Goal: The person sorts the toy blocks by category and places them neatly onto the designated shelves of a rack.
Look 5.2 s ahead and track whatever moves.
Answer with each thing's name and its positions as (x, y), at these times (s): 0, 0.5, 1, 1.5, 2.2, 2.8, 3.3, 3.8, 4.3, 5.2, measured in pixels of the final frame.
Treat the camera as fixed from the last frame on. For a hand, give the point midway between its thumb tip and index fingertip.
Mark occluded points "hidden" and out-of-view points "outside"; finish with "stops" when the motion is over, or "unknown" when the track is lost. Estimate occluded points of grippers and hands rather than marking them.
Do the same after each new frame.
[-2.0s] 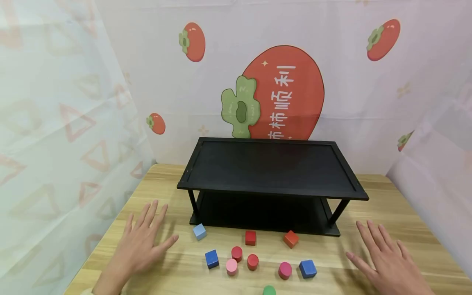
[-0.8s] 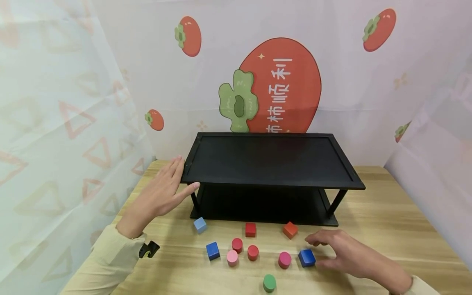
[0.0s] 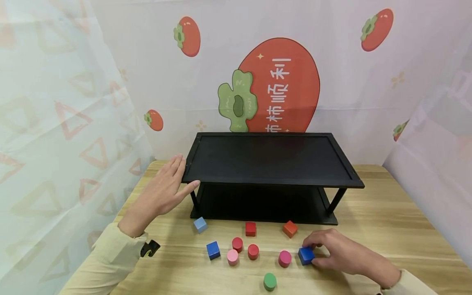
dark blue cube: (306, 256) (301, 234) (270, 200) (232, 173) (204, 166) stops
right hand: (307, 259) (301, 238) (273, 204) (233, 175) (205, 166) (204, 167) (207, 183) (204, 221) (198, 224) (207, 228)

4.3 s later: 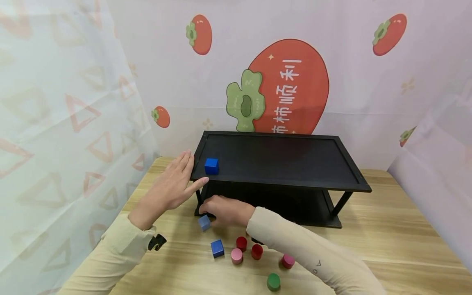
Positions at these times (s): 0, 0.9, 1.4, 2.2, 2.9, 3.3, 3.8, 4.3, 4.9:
light blue cube: (204, 223) (214, 224) (230, 217) (236, 167) (239, 167) stops
right hand: (204, 222) (213, 226) (229, 218) (238, 165) (241, 165) (232, 172) (217, 214) (215, 239) (215, 252)

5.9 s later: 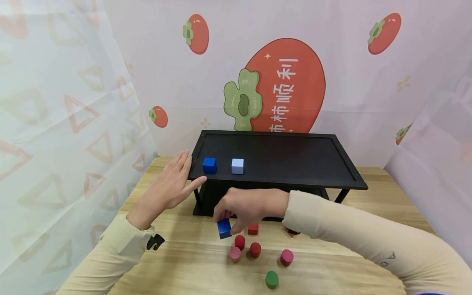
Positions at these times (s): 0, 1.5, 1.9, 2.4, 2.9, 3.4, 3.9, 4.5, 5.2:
dark blue cube: (224, 229) (266, 166) stops
red cube: (253, 229) (253, 229) (253, 229) (253, 229) (253, 229) (253, 229) (253, 229) (254, 227) (278, 211)
right hand: (223, 232) (267, 164) (266, 166) (265, 161) (260, 186) (258, 218) (255, 227) (254, 230) (278, 212)

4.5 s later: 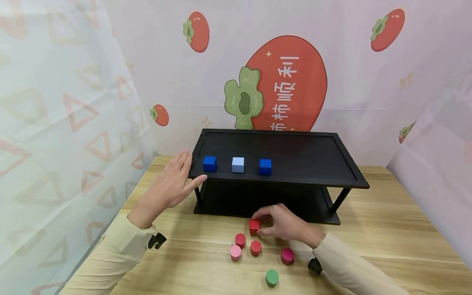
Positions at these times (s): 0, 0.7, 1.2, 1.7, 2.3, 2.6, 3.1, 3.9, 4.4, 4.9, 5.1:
red cube: (254, 226) (278, 210) (292, 178) (289, 166) stops
orange cube: (292, 227) (292, 227) (292, 227) (292, 227) (292, 227) (292, 227) (292, 227) (294, 225) (293, 225) (298, 222) (302, 218)
right hand: (255, 229) (278, 212) (294, 180) (292, 166) (296, 162) (306, 174) (309, 211) (293, 225) (292, 228) (298, 225) (301, 219)

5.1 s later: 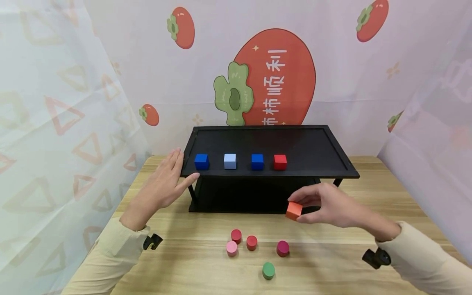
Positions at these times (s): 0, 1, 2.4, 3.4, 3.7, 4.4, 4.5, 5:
orange cube: (294, 211) (306, 160) stops
magenta cylinder: (282, 248) (282, 248) (282, 248) (282, 248) (282, 248) (280, 247) (279, 246) (258, 228)
right hand: (294, 212) (307, 161) (304, 159) (285, 238) (283, 246) (280, 252) (278, 250) (257, 231)

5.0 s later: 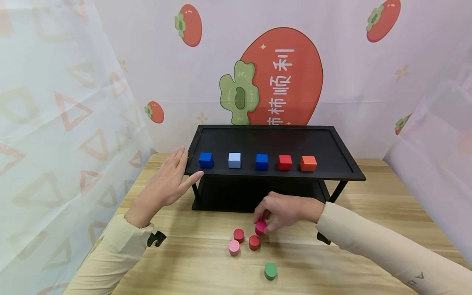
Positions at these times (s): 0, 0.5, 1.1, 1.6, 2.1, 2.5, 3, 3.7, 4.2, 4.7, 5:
magenta cylinder: (261, 228) (232, 211) (211, 198) stops
red cylinder: (254, 243) (254, 243) (254, 243) (254, 243) (254, 243) (254, 243) (254, 243) (254, 243) (251, 234) (239, 212) (234, 204)
right hand: (260, 231) (230, 215) (208, 201) (205, 201) (209, 200) (227, 207) (250, 234) (253, 245) (249, 236) (238, 214) (233, 206)

